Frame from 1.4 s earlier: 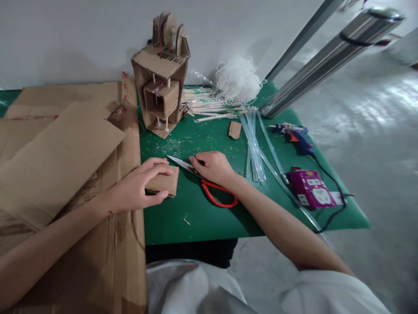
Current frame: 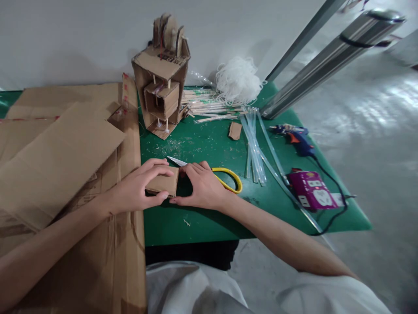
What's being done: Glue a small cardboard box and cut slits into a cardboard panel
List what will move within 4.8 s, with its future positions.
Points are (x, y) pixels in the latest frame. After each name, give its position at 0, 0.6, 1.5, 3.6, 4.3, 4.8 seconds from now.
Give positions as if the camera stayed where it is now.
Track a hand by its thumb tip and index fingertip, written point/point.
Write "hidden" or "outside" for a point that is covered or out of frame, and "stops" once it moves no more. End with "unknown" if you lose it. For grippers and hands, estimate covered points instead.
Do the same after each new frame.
small cardboard box: (165, 181) (164, 181) (177, 160) (216, 124) (216, 124) hidden
cardboard panel with tab: (61, 166) (61, 166) (61, 166) hidden (153, 180) (198, 130)
left hand: (165, 193)/(172, 176) (165, 193)/(172, 176) (148, 173)/(150, 145) unknown
right hand: (168, 202)/(179, 178) (169, 203)/(178, 177) (183, 179)/(192, 159) (215, 147)/(213, 163) (218, 139)/(210, 145) (318, 117)/(245, 125)

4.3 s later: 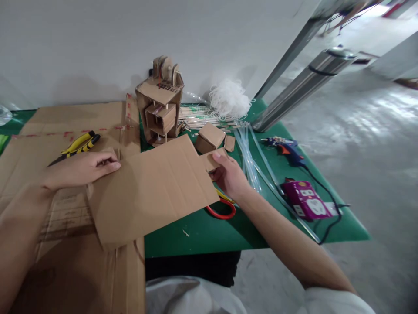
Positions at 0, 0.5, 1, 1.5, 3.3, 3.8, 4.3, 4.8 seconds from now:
cardboard panel with tab: (153, 190) (192, 148) (336, 46) (242, 93) (228, 102) (227, 100) (228, 101) (241, 94)
cardboard model with wooden axles: (160, 104) (160, 104) (160, 104) (156, 107) (155, 112) (155, 114) (156, 113) (157, 110)
left hand: (120, 166)/(117, 169) (129, 154)/(127, 162) (145, 135)/(136, 123) (143, 133)/(142, 134) (136, 124)/(134, 107) (169, 86)/(176, 76) (174, 91)/(176, 92) (179, 82)/(181, 80)
right hand: (212, 153)/(206, 158) (292, 136)/(235, 141) (266, 136)/(282, 126) (228, 137)/(233, 136) (220, 139)/(223, 139) (220, 139)/(222, 140) (220, 139)/(221, 138) (229, 135)/(231, 134)

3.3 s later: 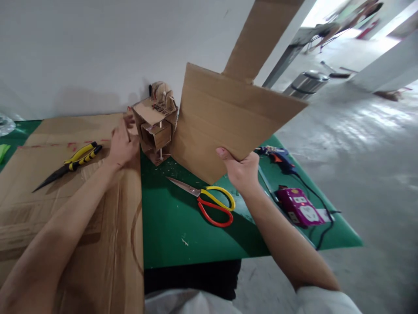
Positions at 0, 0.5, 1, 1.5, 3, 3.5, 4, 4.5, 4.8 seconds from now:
cardboard panel with tab: (221, 120) (218, 120) (219, 119) (227, 116) (206, 189) (202, 169) (196, 143) (202, 137) (205, 132)
red and yellow scissors: (204, 196) (204, 196) (204, 196) (204, 196) hidden hidden (207, 203) (208, 251) (198, 247)
left hand: (137, 135)/(136, 120) (169, 103)/(175, 94) (173, 107)/(175, 107) (178, 100)/(179, 98) (145, 238)/(143, 244) unknown
right hand: (216, 150)/(218, 150) (216, 150)/(218, 151) (216, 151)/(217, 150) (224, 146)/(226, 146) unknown

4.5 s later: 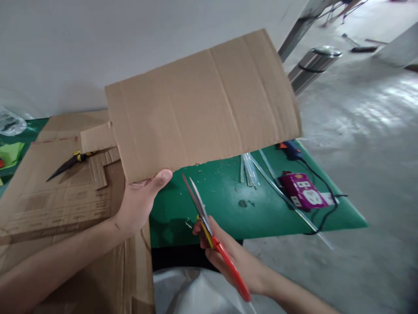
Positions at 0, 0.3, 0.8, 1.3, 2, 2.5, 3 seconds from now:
red and yellow scissors: (209, 231) (200, 228) (198, 225) (199, 222) (200, 221) (197, 219) (195, 217)
right hand: (202, 252)/(199, 237) (189, 244)/(187, 229) (183, 227)/(193, 234) (184, 224)/(202, 233) (190, 233)/(190, 230) (187, 233)/(189, 227) (186, 228)/(191, 228)

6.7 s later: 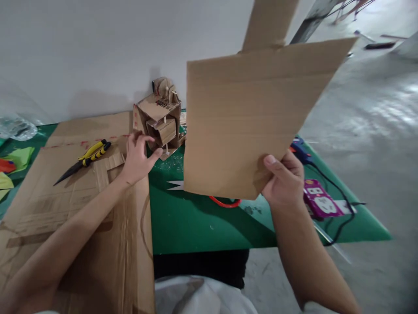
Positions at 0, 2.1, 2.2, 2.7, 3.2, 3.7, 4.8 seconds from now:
cardboard panel with tab: (242, 122) (193, 84) (194, 82) (193, 86) (190, 91) (194, 92) (158, 86)
red and yellow scissors: (212, 198) (212, 198) (212, 198) (212, 198) (212, 198) (206, 185) hidden
cardboard model with wooden axles: (160, 120) (161, 168) (160, 168) (160, 168) (161, 168) (161, 168) (161, 164)
left hand: (162, 151)/(152, 142) (147, 129)/(154, 129) (142, 132)/(151, 131) (153, 152)/(149, 151) (156, 154)/(152, 153) (157, 154)/(153, 153) (146, 141)/(147, 138)
right hand: (265, 158)/(264, 152) (212, 128)/(210, 122) (212, 128)/(210, 123) (211, 130)/(209, 124) (210, 130)/(208, 125) (215, 182)/(210, 177) unknown

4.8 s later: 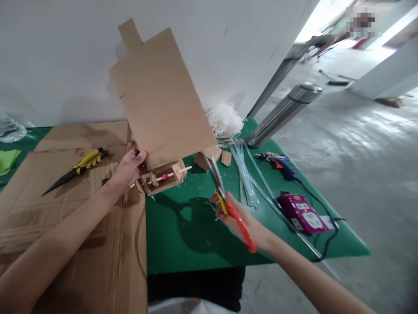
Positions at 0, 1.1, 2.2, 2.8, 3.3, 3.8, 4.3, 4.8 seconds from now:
cardboard panel with tab: (163, 100) (163, 92) (171, 106) (169, 107) (167, 106) (159, 99) (162, 99) (161, 105)
cardboard model with wooden axles: (162, 175) (174, 183) (181, 190) (180, 188) (180, 187) (178, 181) (178, 185) (181, 184)
left hand: (148, 152)/(148, 148) (152, 155)/(152, 149) (163, 163)/(161, 151) (162, 163)/(160, 152) (161, 163)/(160, 149) (155, 158)/(153, 142) (157, 160)/(154, 143) (164, 165)/(157, 146)

